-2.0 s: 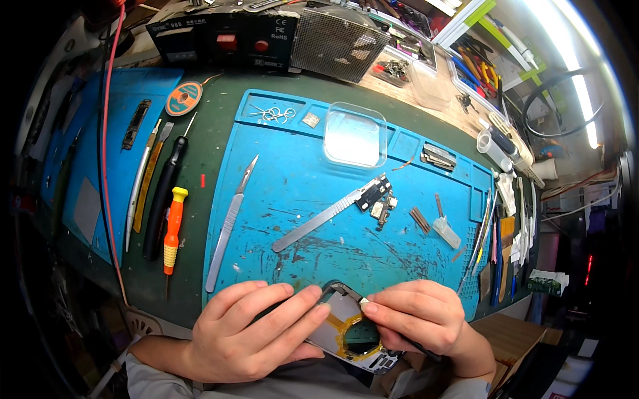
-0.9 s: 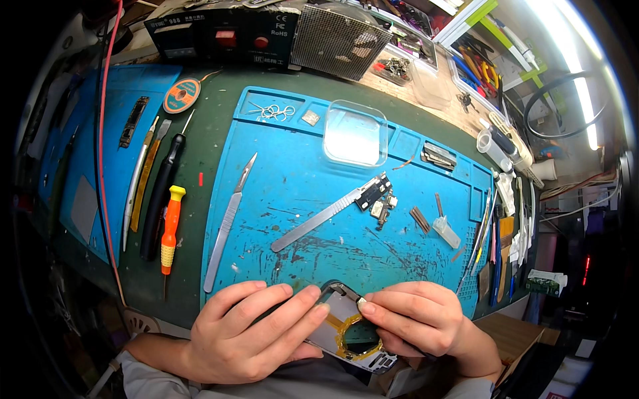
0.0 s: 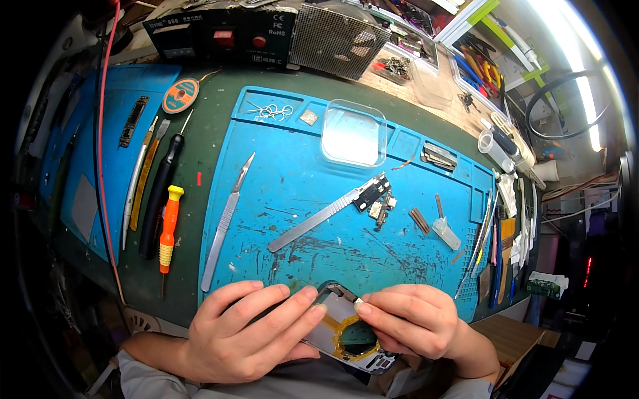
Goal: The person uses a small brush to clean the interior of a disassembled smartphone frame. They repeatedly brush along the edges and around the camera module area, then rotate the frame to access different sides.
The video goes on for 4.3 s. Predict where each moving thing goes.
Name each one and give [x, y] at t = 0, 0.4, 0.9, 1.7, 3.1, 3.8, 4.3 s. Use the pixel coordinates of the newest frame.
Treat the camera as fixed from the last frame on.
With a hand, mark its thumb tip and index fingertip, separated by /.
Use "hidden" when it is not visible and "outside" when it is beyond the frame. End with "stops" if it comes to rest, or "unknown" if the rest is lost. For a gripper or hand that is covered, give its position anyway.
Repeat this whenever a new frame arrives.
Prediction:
smartphone frame with yellow ring: [339, 330] [339, 331] [340, 331] [339, 330] hidden [352, 321] [313, 349]
thin black-handled brush tool: [386, 323] [385, 323] [385, 322] [383, 320] [383, 319] [411, 318] [403, 351]
right hand: [373, 318]/[360, 303] [372, 317]/[357, 303] [376, 317]/[357, 302] [376, 319]/[352, 302] [375, 315]/[353, 298] [394, 313]/[387, 286] [388, 336]/[381, 319]

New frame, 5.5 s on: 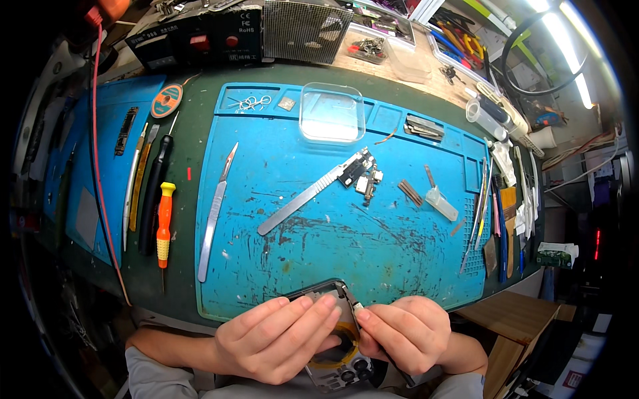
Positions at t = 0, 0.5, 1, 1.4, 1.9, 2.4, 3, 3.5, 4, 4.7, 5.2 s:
smartphone frame with yellow ring: [329, 339] [329, 340] [330, 341] [329, 341] [329, 341] [329, 340] [329, 339] [318, 338] [317, 338] [317, 337] [298, 332]
thin black-handled brush tool: [379, 339] [376, 338] [376, 340] [376, 339] [376, 338] [377, 337] [378, 334] [386, 331] [386, 331] [384, 326] [395, 313]
left hand: [331, 335]/[330, 309] [331, 336]/[331, 308] [336, 335]/[327, 312] [335, 334]/[327, 313] [333, 335]/[326, 315] [334, 335]/[327, 314] [329, 339]/[329, 310] [311, 333]/[319, 311] [307, 333]/[318, 311] [307, 334]/[320, 310] [276, 328]/[300, 310]
right hand: [361, 326]/[362, 307] [360, 325]/[360, 308] [363, 326]/[363, 310] [361, 326]/[361, 309] [361, 325]/[361, 309] [359, 325]/[358, 307] [362, 322]/[357, 304] [370, 317]/[359, 305] [365, 317]/[358, 304] [362, 318]/[356, 303] [372, 310]/[355, 296]

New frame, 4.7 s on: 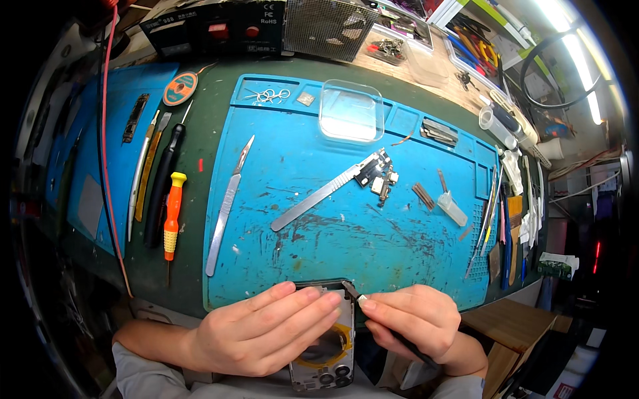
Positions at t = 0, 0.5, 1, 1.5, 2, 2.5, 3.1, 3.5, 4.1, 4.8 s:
smartphone frame with yellow ring: [323, 335] [304, 330] [303, 330] [304, 330] [302, 329] [305, 329] [304, 329] [304, 329] [304, 329] [295, 329]
thin black-handled brush tool: [390, 327] [402, 314] [402, 315] [403, 314] [401, 315] [402, 314] [400, 312] [398, 311] [394, 309] [395, 321]
left hand: [312, 332]/[327, 308] [281, 325]/[307, 307] [283, 330]/[306, 311] [284, 330]/[306, 311] [278, 324]/[307, 308] stops
right hand: [368, 318]/[364, 303] [378, 310]/[364, 296] [377, 309]/[363, 296] [377, 310]/[361, 296] [372, 312]/[356, 295] [379, 313]/[359, 295] [377, 311]/[355, 295] [370, 315]/[352, 295] [366, 320]/[347, 290] [369, 318]/[357, 298]

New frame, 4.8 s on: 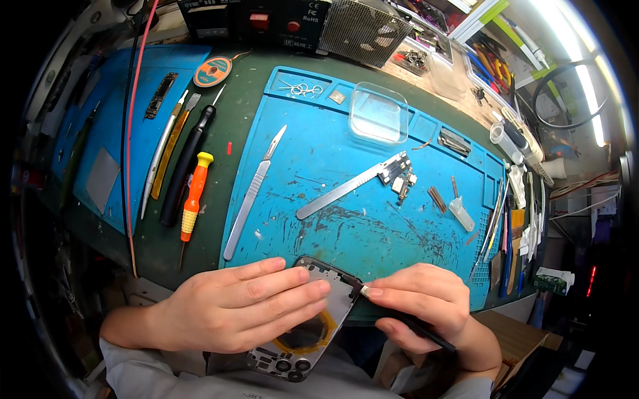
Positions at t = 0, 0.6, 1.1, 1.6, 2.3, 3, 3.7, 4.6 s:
thin black-handled brush tool: [404, 316] [403, 314] [402, 313] [399, 315] [398, 314] [396, 316] [394, 315] [392, 314]
right hand: [378, 314]/[371, 292] [375, 312]/[364, 291] [374, 312]/[363, 291] [366, 319]/[360, 292] [367, 314]/[357, 289] [368, 310]/[359, 291] [364, 313]/[354, 289] [360, 313]/[351, 287]

